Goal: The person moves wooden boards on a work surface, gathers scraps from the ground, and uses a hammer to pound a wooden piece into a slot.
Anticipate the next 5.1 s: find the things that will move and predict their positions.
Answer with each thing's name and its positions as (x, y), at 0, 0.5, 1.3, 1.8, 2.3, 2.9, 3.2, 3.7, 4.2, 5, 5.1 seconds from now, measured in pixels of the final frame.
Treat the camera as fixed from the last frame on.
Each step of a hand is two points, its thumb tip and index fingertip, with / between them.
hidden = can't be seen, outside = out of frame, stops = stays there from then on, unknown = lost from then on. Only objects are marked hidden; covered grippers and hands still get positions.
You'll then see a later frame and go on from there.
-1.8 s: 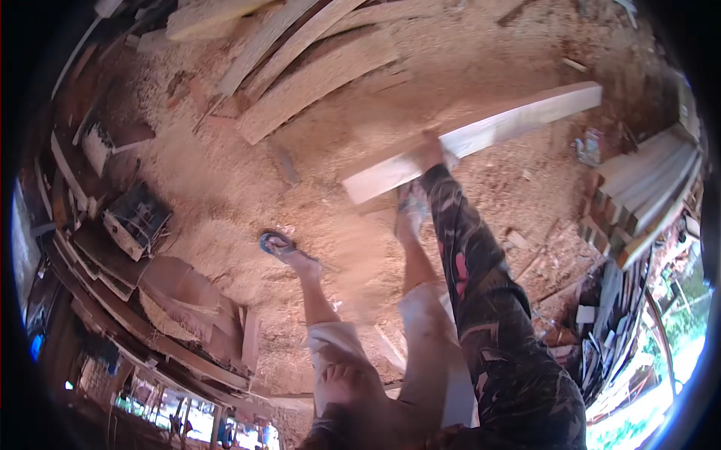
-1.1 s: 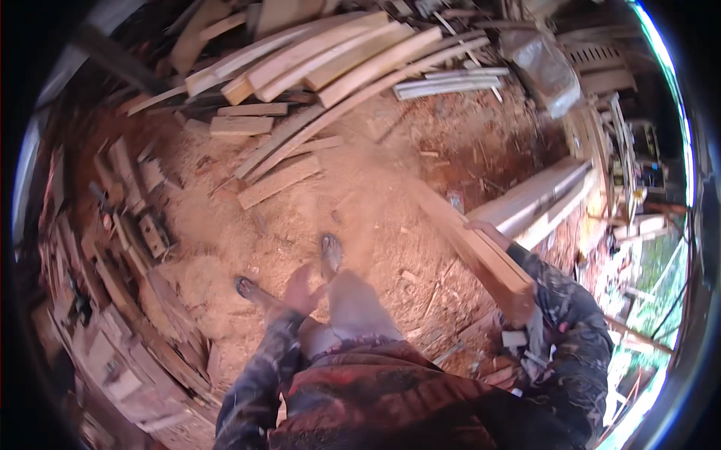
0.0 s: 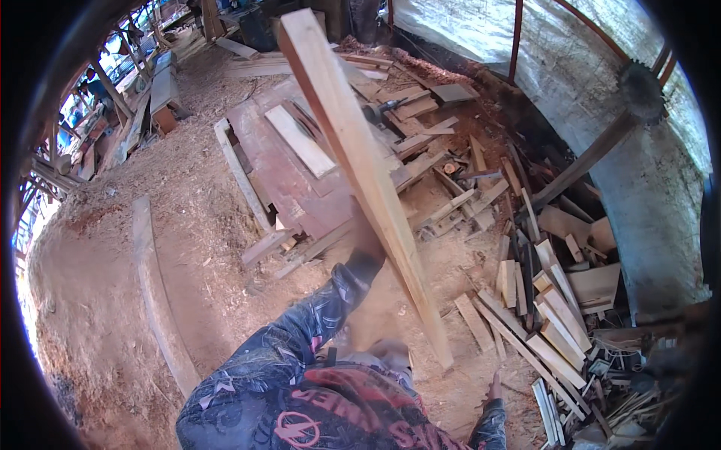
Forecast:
long pale wooden plank with a red-stained end: (374, 197) (382, 254) (391, 242) (387, 231) (375, 215) (350, 185) (347, 177) (339, 168) (335, 156) (321, 152) (324, 153)
left hand: (351, 199)/(380, 188) (357, 226)/(381, 229) (354, 194)/(349, 199) (355, 182)/(349, 191) (335, 163)/(329, 174) (313, 139)/(307, 148) (314, 133)/(307, 141) (303, 124)/(298, 132) (298, 119)/(294, 127) (283, 112)/(277, 116) (290, 113)/(283, 116)
right hand: (495, 369)/(495, 377) (479, 388)/(470, 385) (486, 345)/(476, 342) (483, 332)/(473, 330) (464, 309)/(452, 306) (436, 273)/(425, 272) (431, 262)/(420, 262) (417, 242)/(406, 242) (388, 217)/(400, 202) (365, 196)/(366, 179) (365, 194)/(366, 177)

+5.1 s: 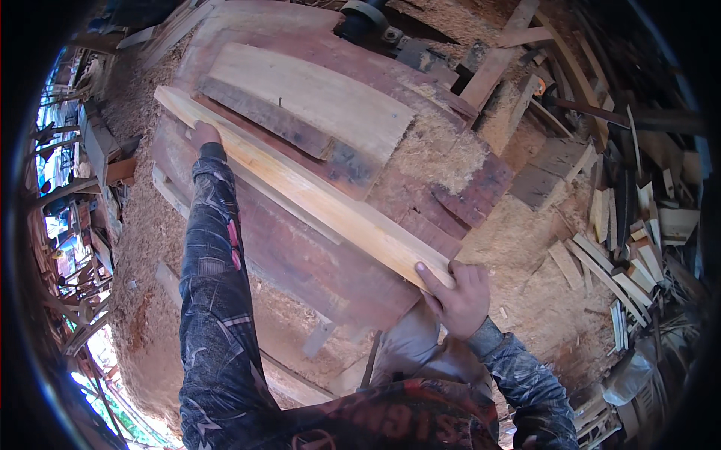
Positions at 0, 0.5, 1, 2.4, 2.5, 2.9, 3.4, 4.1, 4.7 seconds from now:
long pale wooden plank with a red-stained end: (302, 187) (282, 172) (239, 156) (201, 132) (187, 132) (154, 124) (154, 118) (125, 125) outside
left hand: (201, 119)/(197, 126) (282, 180)/(276, 177) (244, 160)/(236, 165) (215, 185)/(210, 183) (245, 220)/(227, 216) (268, 235)/(248, 229) (272, 234)/(251, 229) (265, 229)/(248, 222) (280, 275)/(290, 258)
right hand: (433, 294)/(424, 266) (398, 268)/(386, 238) (351, 248)/(337, 212) (249, 171)/(235, 142) (240, 168)/(228, 141) (230, 152)/(216, 127) (196, 124)/(186, 105) (131, 126)/(131, 115) unknown

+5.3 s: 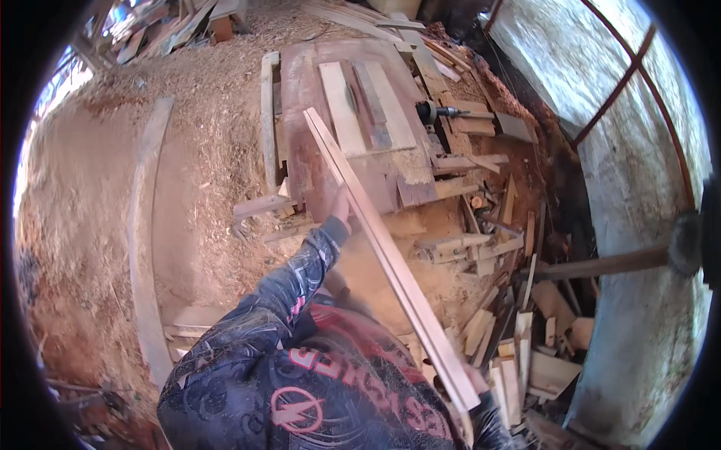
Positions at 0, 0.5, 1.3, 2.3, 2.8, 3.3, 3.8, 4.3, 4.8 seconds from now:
long pale wooden plank with a red-stained end: (383, 247) (383, 273) (380, 279) (379, 295) (372, 234) (565, 193) (410, 282) (386, 284) (378, 232)
left hand: (346, 185)/(354, 189) (324, 191)/(332, 202) (354, 182)/(352, 193) (356, 187)/(347, 197) (324, 152)/(333, 155) (474, 213)/(451, 174) (402, 293)/(413, 268) (359, 227)/(351, 226) (379, 211)/(368, 219)
right hand: (456, 361)/(435, 366) (437, 355)/(420, 360) (432, 356)/(418, 360) (427, 360)/(411, 363) (425, 359)/(437, 349) (595, 362)/(600, 335) (472, 406)/(491, 400) (424, 420)/(447, 412) (446, 390)/(437, 387)

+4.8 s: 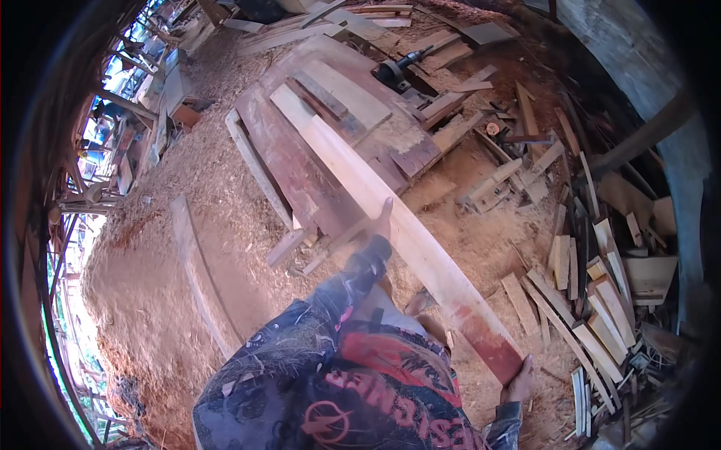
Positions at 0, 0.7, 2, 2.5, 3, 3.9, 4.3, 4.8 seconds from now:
long pale wooden plank with a red-stained end: (394, 223) (406, 217) (415, 251) (408, 222) (400, 207) (357, 157) (340, 137) (320, 121)
left hand: (386, 201)/(387, 213) (388, 183)/(354, 185) (374, 207)/(394, 209) (392, 191)/(358, 192) (383, 176)/(351, 178) (338, 127)/(313, 133) (321, 109)/(299, 117) (299, 92)/(282, 99)
right hand: (531, 357)/(523, 355) (519, 334)/(511, 332) (503, 388)/(521, 377) (520, 343)/(510, 342) (513, 321)/(503, 320) (460, 249)/(452, 251) (400, 219)/(420, 196) (362, 172)/(367, 152)

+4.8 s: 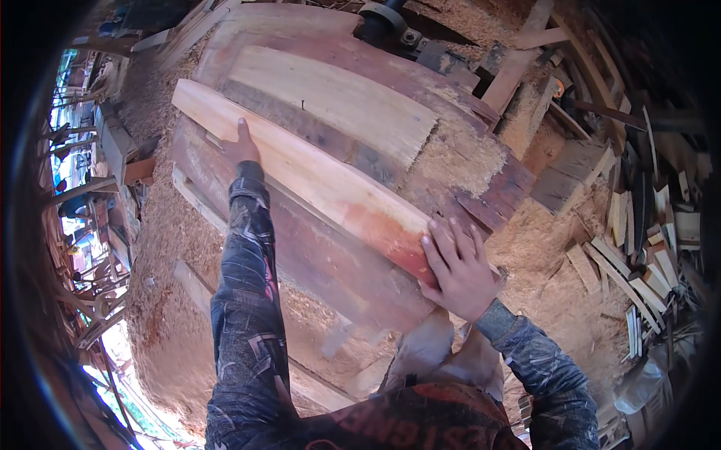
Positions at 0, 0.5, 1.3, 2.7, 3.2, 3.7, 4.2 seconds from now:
long pale wooden plank with a red-stained end: (306, 174) (277, 140) (196, 105) (208, 303) (358, 377) (449, 397) (473, 409)
left hand: (242, 118)/(222, 137) (278, 154)/(260, 158) (221, 151)/(215, 151) (227, 243)/(240, 216) (294, 325)/(310, 306) (393, 375)/(397, 364) (426, 390)/(432, 375)
right hand: (433, 275)/(432, 239) (363, 217)/(360, 179) (247, 144)/(245, 109) outside/(331, 427) outside (567, 430)/(559, 424) (574, 437)/(570, 428)

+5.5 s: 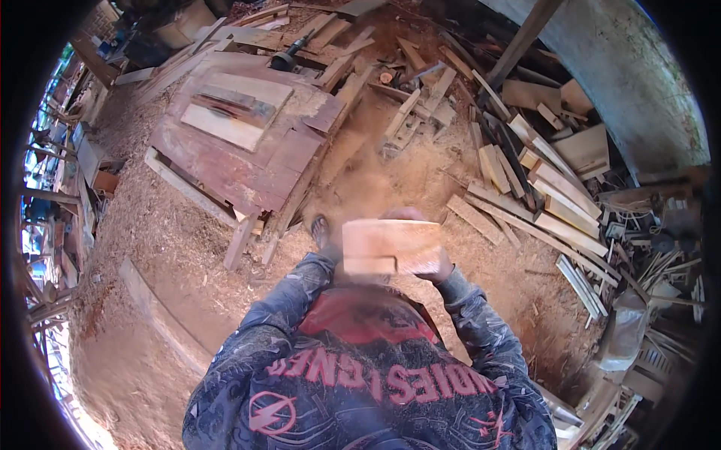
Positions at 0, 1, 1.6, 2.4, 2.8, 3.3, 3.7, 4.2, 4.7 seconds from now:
long pale wooden plank with a red-stained end: (390, 247) (395, 194) (324, 90) (291, 179) (346, 169) (332, 156) (311, 147) (288, 142) (253, 126)
left hand: (363, 232)/(362, 218) (371, 240)/(360, 219) (366, 161)/(322, 149) (263, 172)/(274, 158) (318, 153)/(330, 157) (311, 137)/(283, 153) (287, 130)/(261, 144) (263, 123)/(239, 138) (227, 108)/(206, 123)
right hand: (389, 247)/(389, 222) (369, 205)/(379, 191) (264, 71)/(287, 60) (522, 197)/(499, 203) (517, 229)/(506, 235) (493, 217)/(481, 225) (467, 202)/(454, 209) (437, 193)/(423, 197) (367, 153)/(353, 162)

